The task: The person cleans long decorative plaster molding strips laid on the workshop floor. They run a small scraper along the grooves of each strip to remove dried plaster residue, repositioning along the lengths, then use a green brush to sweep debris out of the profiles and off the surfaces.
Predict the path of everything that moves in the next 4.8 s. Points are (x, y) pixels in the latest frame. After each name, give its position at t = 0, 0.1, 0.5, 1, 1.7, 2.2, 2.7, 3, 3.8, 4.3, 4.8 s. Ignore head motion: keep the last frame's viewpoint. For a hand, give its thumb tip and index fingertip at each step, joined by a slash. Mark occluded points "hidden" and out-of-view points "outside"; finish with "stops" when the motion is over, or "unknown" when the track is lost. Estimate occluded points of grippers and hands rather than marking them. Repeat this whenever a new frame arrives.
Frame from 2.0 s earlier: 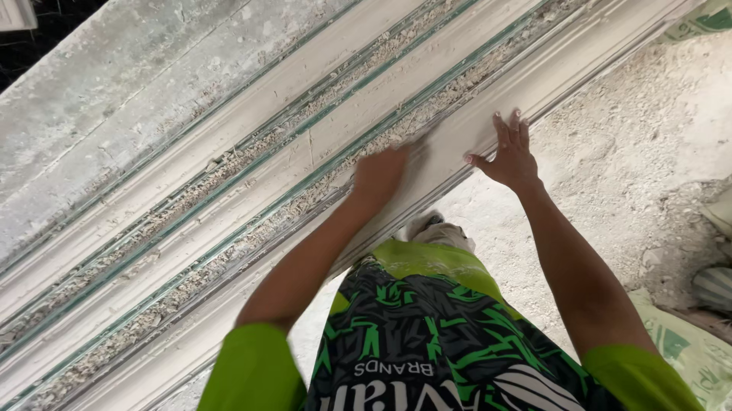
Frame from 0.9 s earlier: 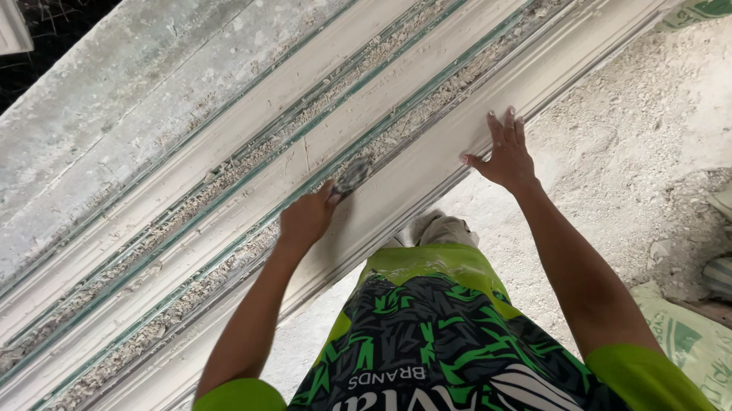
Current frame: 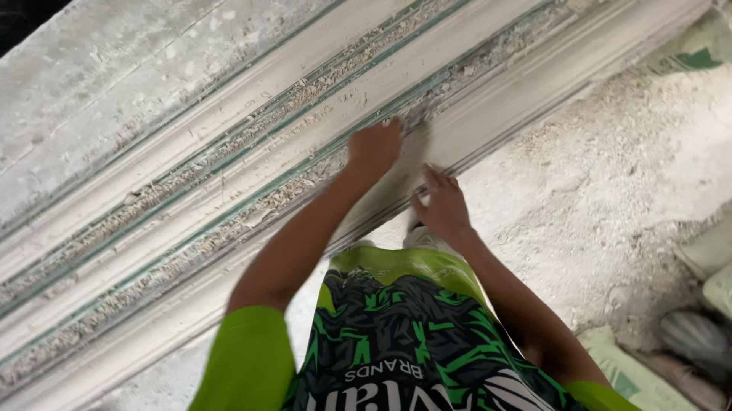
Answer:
small metal scraper: (413, 119) (384, 138) (328, 166) (407, 132) (459, 113) (338, 189) (523, 67) (408, 125) (433, 103) (522, 41) (404, 125)
left hand: (402, 133)/(398, 122) (365, 157)/(362, 139) (318, 180)/(308, 167) (381, 155)/(393, 134) (445, 134)/(443, 129) (307, 219)/(322, 195) (503, 93)/(502, 87) (391, 142)/(396, 121) (422, 123)/(414, 112) (513, 66)/(501, 64) (394, 145)/(384, 127)
right hand: (412, 194)/(425, 165) (436, 174)/(454, 143) (449, 141)/(495, 91) (457, 147)/(507, 98) (466, 140)/(515, 94) (465, 143)/(513, 98) (467, 152)/(483, 109) (529, 91)/(536, 95) (534, 94)/(560, 38) (537, 92)/(567, 36) (529, 97)/(558, 47)

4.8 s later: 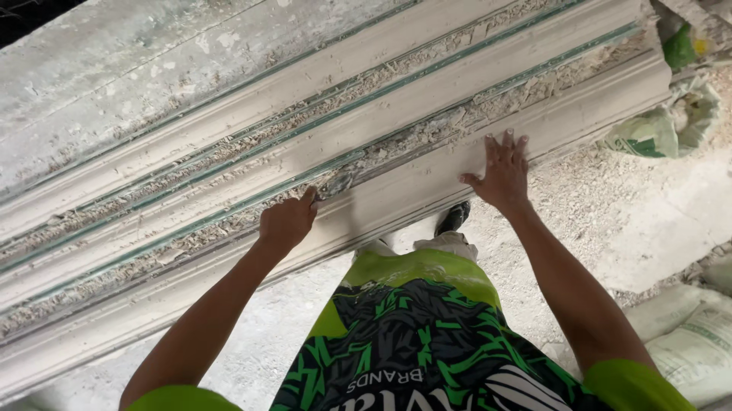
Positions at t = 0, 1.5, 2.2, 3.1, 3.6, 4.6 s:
small metal scraper: (333, 186) (458, 115) (458, 145) (463, 143) (463, 136) (482, 128)
left hand: (319, 205)/(314, 184) (457, 131)/(449, 124) (419, 168)/(425, 155) (430, 162)/(433, 150) (437, 152)/(437, 142) (448, 145)/(451, 135)
right hand: (457, 176)/(490, 133) (510, 143)/(529, 105) (511, 147)/(531, 108) (515, 143)/(534, 104) (516, 144)/(535, 105) (527, 134)/(536, 107)

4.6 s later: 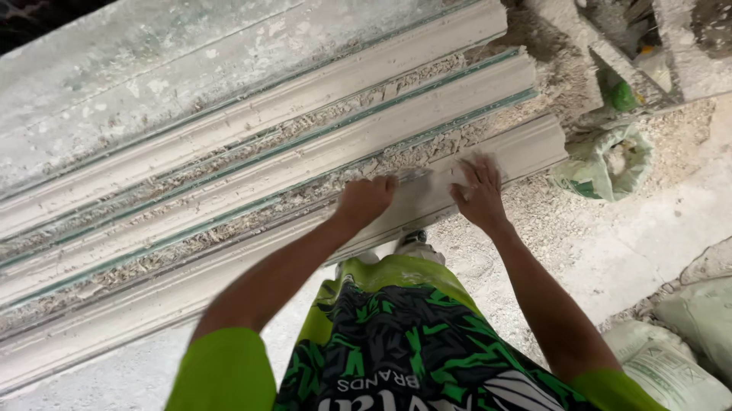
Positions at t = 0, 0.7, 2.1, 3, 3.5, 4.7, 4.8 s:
small metal scraper: (408, 176) (409, 172) (459, 158) (466, 155) (480, 155) (539, 131) (494, 155)
left hand: (376, 190)/(380, 181) (369, 180)/(390, 168) (437, 155)/(448, 145) (434, 169)/(441, 161) (466, 156)/(475, 145) (512, 142)/(519, 127) (478, 172)/(484, 152)
right hand: (450, 183)/(459, 159) (542, 169)/(542, 168) (543, 174)/(523, 178) (544, 174)/(523, 178) (543, 174)/(525, 177) (531, 161)/(539, 160) (536, 156)/(539, 154)

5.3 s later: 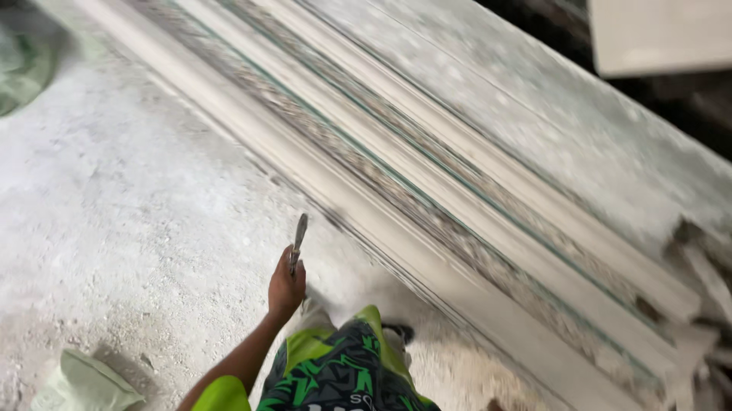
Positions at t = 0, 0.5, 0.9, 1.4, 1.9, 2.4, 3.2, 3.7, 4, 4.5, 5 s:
small metal scraper: (299, 236) (189, 257) (152, 236) (115, 136) (95, 97) (66, 20) (91, 25) (55, 4) outside outside (65, 31)
left hand: (302, 263)/(291, 245) (193, 278)/(183, 267) (159, 254)/(157, 249) (127, 150)/(127, 151) (95, 99)/(116, 111) (62, 32)/(70, 29) (92, 42)/(83, 34) (70, 24)/(64, 21) (67, 20)/(60, 15) (59, 9)/(53, 4) (51, 46)/(56, 44)
right hand: (517, 364)/(513, 372) (345, 246)/(349, 260) (244, 200)/(247, 203) (161, 134)/(167, 136) (125, 111)/(126, 96) (87, 62)/(101, 50) (95, 4)/outside stops

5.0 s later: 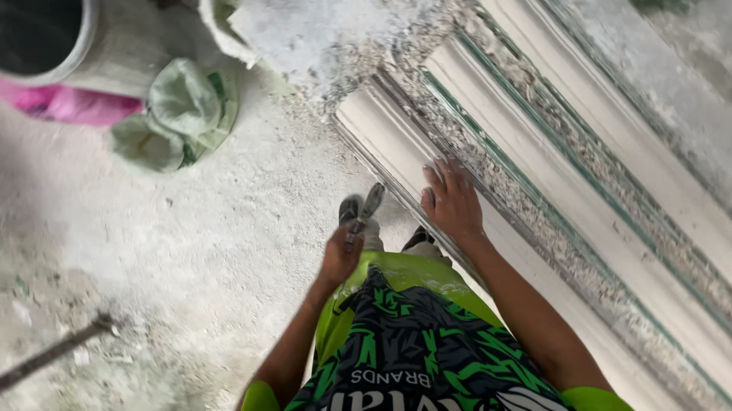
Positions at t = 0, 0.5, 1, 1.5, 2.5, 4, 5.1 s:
small metal scraper: (369, 204) (382, 190) (435, 244) (490, 300) (544, 351) (568, 386) outside
left hand: (363, 237)/(360, 224) (350, 194)/(360, 193) (405, 245)/(420, 246) (459, 300)/(471, 300) (515, 349)/(513, 343) (536, 387)/(544, 382) outside
right hand: (428, 190)/(428, 169) (458, 245)/(474, 229) (461, 314)/(474, 309) (458, 320)/(449, 318) (498, 403)/(496, 393) outside outside

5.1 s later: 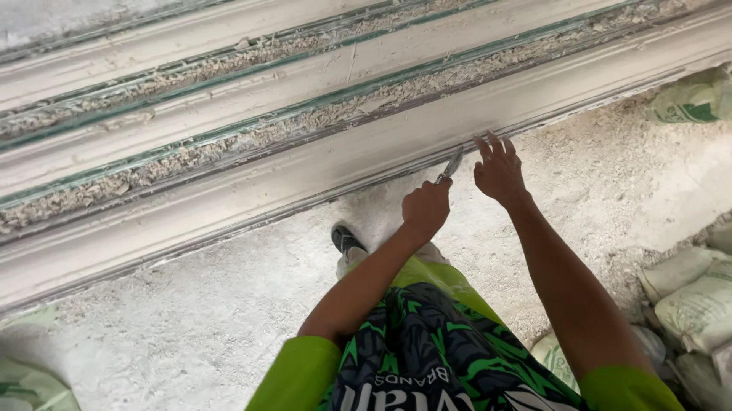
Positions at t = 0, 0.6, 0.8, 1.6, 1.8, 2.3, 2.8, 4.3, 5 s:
small metal scraper: (452, 164) (426, 172) (475, 147) (540, 136) (516, 147) (547, 135) (588, 119) (625, 107) (661, 86)
left hand: (442, 192)/(448, 183) (419, 198)/(422, 186) (463, 179)/(463, 171) (529, 164)/(534, 152) (508, 179)/(511, 165) (534, 163)/(541, 151) (580, 145)/(577, 141) (618, 134)/(620, 124) (629, 120)/(648, 92)
right hand: (476, 166)/(476, 134) (477, 155)/(472, 145) (504, 137)/(498, 128) (581, 126)/(576, 105) (593, 134)/(585, 112) (609, 122)/(608, 99) (636, 106)/(640, 76) (681, 107)/(671, 77) (681, 124)/(667, 126)

